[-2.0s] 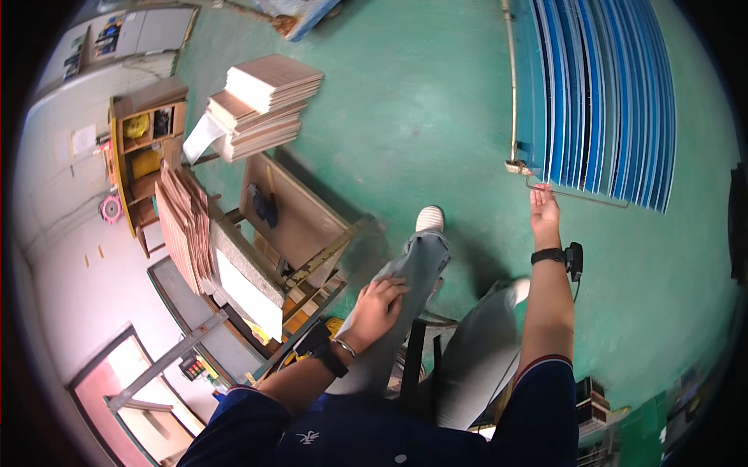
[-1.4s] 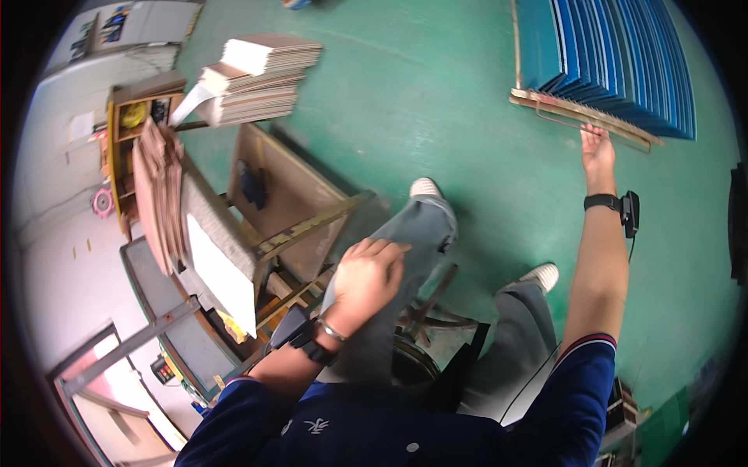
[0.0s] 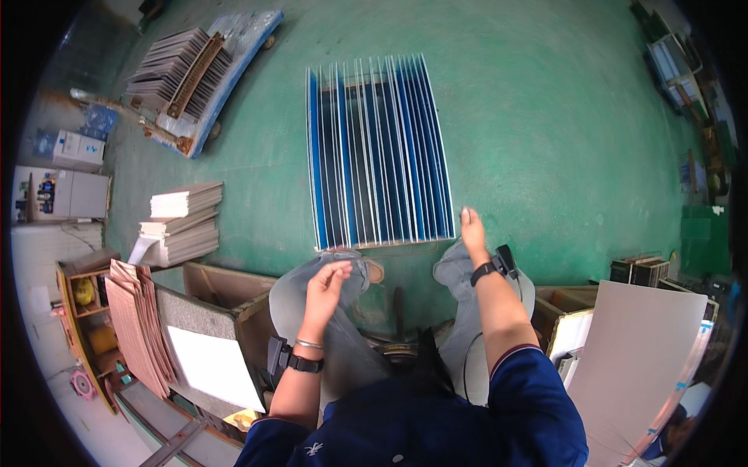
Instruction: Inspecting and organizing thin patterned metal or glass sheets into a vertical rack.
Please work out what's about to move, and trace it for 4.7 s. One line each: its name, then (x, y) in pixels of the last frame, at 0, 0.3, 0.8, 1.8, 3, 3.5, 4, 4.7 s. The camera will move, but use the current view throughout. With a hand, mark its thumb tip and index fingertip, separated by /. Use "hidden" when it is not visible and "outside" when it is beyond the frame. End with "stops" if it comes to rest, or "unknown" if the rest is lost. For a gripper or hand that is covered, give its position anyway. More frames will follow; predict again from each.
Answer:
blue and copper patterned sheet: (443, 147) (443, 147) (443, 148) (515, 279) (529, 274) hidden hidden hidden
blue and copper patterned sheet: hidden hidden hidden hidden (436, 117) (458, 230) (461, 255) (446, 293)
left hand: (341, 270)/(348, 264) (364, 276)/(370, 270) (368, 285)/(374, 279) (321, 259)/(326, 255) (444, 196)/(436, 199) (301, 319)/(325, 300) (317, 366)/(330, 355) (238, 353)/(277, 329)
right hand: (463, 207)/(461, 203) (452, 202)/(452, 194) (451, 193)/(453, 190) (503, 348)/(503, 343) (510, 350)/(519, 333) (592, 271)/(573, 254) (572, 302)/(572, 276) (574, 314)/(571, 283)

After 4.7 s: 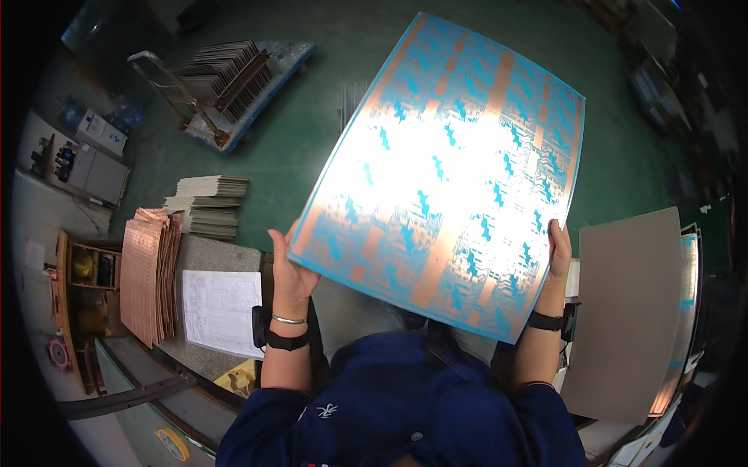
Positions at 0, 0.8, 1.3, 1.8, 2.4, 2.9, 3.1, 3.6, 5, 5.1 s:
blue and copper patterned sheet: (450, 175) (415, 181) (423, 182) (419, 175) (400, 130) (421, 183) (421, 190) (414, 194) (432, 135) (443, 126)
left hand: (285, 227)/(321, 216) (300, 231)/(294, 207) (278, 230)/(274, 210) (269, 231)/(264, 209) (385, 245)/(373, 204) (337, 216)/(334, 190) (341, 215)/(338, 192) (326, 218)/(325, 196) (306, 219)/(311, 197) (311, 219)/(308, 196)
right hand: (553, 222)/(545, 204) (576, 235)/(571, 219) (565, 244)/(563, 223) (588, 241)/(565, 222) (500, 232)/(492, 209) (565, 226)/(543, 214) (557, 228)/(537, 219) (550, 229)/(530, 213) (477, 250)/(477, 225) (468, 255)/(467, 235)

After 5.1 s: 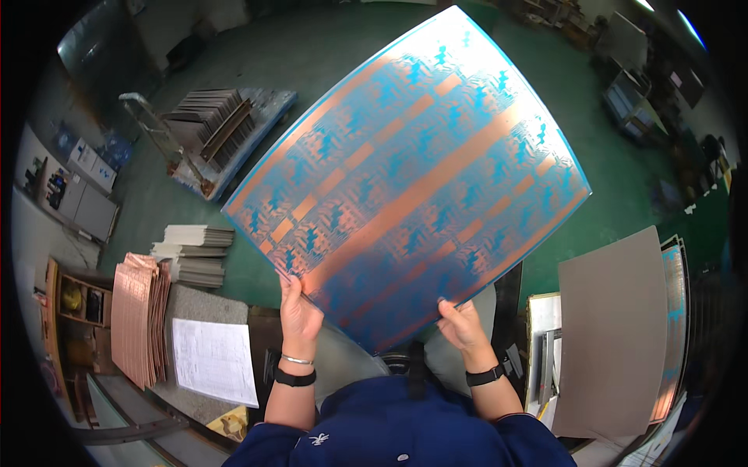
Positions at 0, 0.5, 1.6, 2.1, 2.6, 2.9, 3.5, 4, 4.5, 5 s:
blue and copper patterned sheet: (415, 181) (444, 183) (447, 186) (438, 173) (422, 170) (414, 197) hidden hidden hidden hidden
blue and copper patterned sheet: hidden hidden hidden hidden hidden (396, 188) (381, 192) (402, 226) (386, 208) (380, 214)
left hand: (294, 275)/(290, 252) (333, 269)/(335, 262) (412, 218)/(413, 209) (409, 228)/(413, 222) (415, 233)/(411, 232) (415, 232)/(412, 232) (311, 218)/(317, 207) (302, 248)/(311, 258) (318, 272)/(335, 255) (343, 304)/(343, 276)
right hand: (445, 303)/(443, 283) (442, 312)/(446, 293) (470, 222)/(472, 210) (459, 212)/(462, 188) (436, 213)/(441, 186) (424, 239)/(430, 224) (474, 219)/(466, 217) (513, 230)/(503, 219) (480, 244)/(472, 227) (493, 257)/(483, 239)

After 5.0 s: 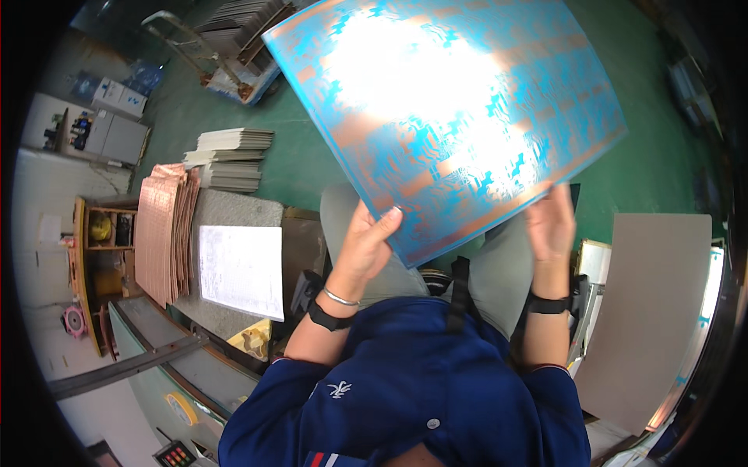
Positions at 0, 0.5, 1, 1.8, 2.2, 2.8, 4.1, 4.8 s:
blue and copper patterned sheet: (450, 111) (463, 140) (458, 148) (458, 143) (445, 99) (471, 140) (451, 147) (456, 142)
left hand: (398, 209)/(400, 176) (346, 177)/(339, 143) (336, 178)/(330, 147) (277, 183)/(276, 160) (267, 173)/(291, 139) (309, 159)/(339, 141) (333, 157)/(342, 136) (292, 166)/(300, 151)
right hand: (565, 188)/(556, 165) (616, 217)/(610, 203) (615, 220)/(608, 204) (614, 218)/(588, 200) (568, 201)/(560, 180) (595, 202)/(579, 168) (584, 208)/(577, 191) (572, 208)/(572, 183)

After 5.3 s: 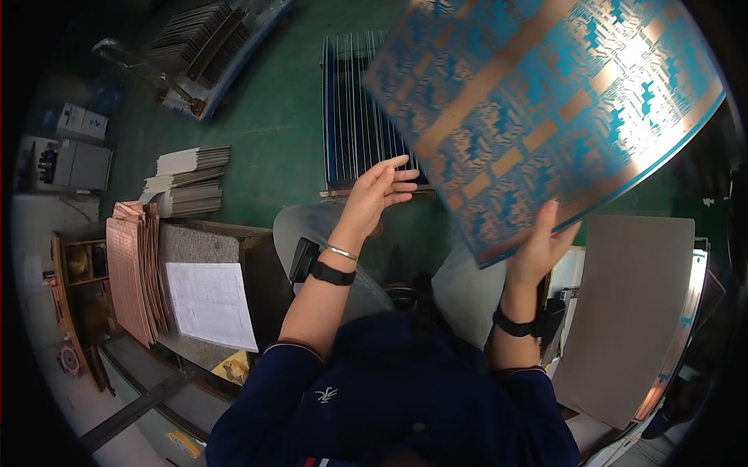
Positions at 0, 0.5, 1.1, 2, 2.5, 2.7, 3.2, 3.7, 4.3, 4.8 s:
blue and copper patterned sheet: (540, 99) (509, 90) (463, 91) (457, 90) (432, 92) (430, 98) hidden hidden hidden hidden
blue and copper patterned sheet: hidden hidden hidden hidden hidden (407, 97) (374, 89) (424, 125) (420, 157) (418, 184)
left hand: (388, 167)/(397, 159) (383, 142)/(388, 135) (436, 162)/(436, 148) (429, 164)/(423, 143) (428, 166)/(421, 160) (426, 160)/(423, 157) (287, 157)/(298, 143) (265, 188)/(291, 158) (273, 224)/(272, 190) (236, 224)/(236, 194)
right hand: (543, 205)/(558, 186) (547, 151)/(556, 135) (489, 136)/(492, 118) (483, 123)/(489, 100) (442, 137)/(445, 114) (448, 162)/(447, 138) (505, 154)/(501, 144) (536, 172)/(525, 153) (604, 229)/(596, 207) (612, 253)/(589, 217)

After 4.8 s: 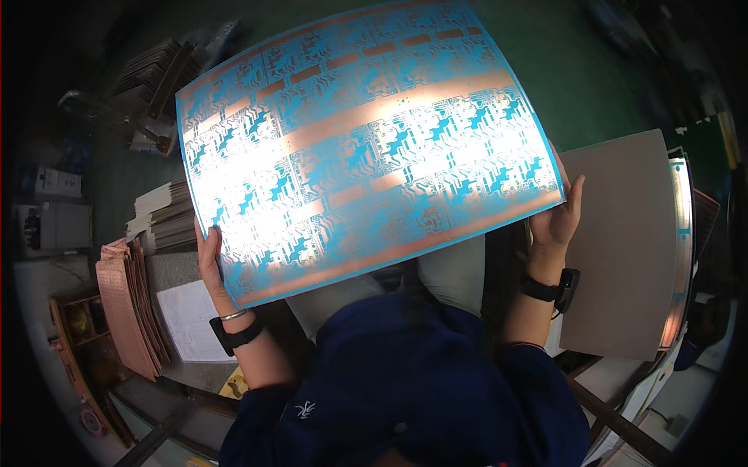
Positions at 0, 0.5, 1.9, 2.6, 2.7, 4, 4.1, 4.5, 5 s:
blue and copper patterned sheet: (362, 149) (351, 152) (345, 86) (424, 55) (414, 56) (375, 67) (372, 65) (381, 62) (383, 67)
left hand: (210, 230)/(207, 205) (169, 244)/(187, 207) (255, 216)/(253, 193) (294, 129)/(297, 123) (301, 128)/(304, 122) (377, 141)/(370, 134) (375, 142)/(370, 140) (374, 142)/(371, 142) unknown
right hand: (581, 176)/(546, 147) (521, 163)/(500, 146) (488, 203)/(476, 182) (464, 100)/(471, 85) (456, 101)/(462, 85) (399, 106)/(399, 82) (396, 113)/(395, 87) (406, 110)/(407, 84) (412, 105)/(410, 80)

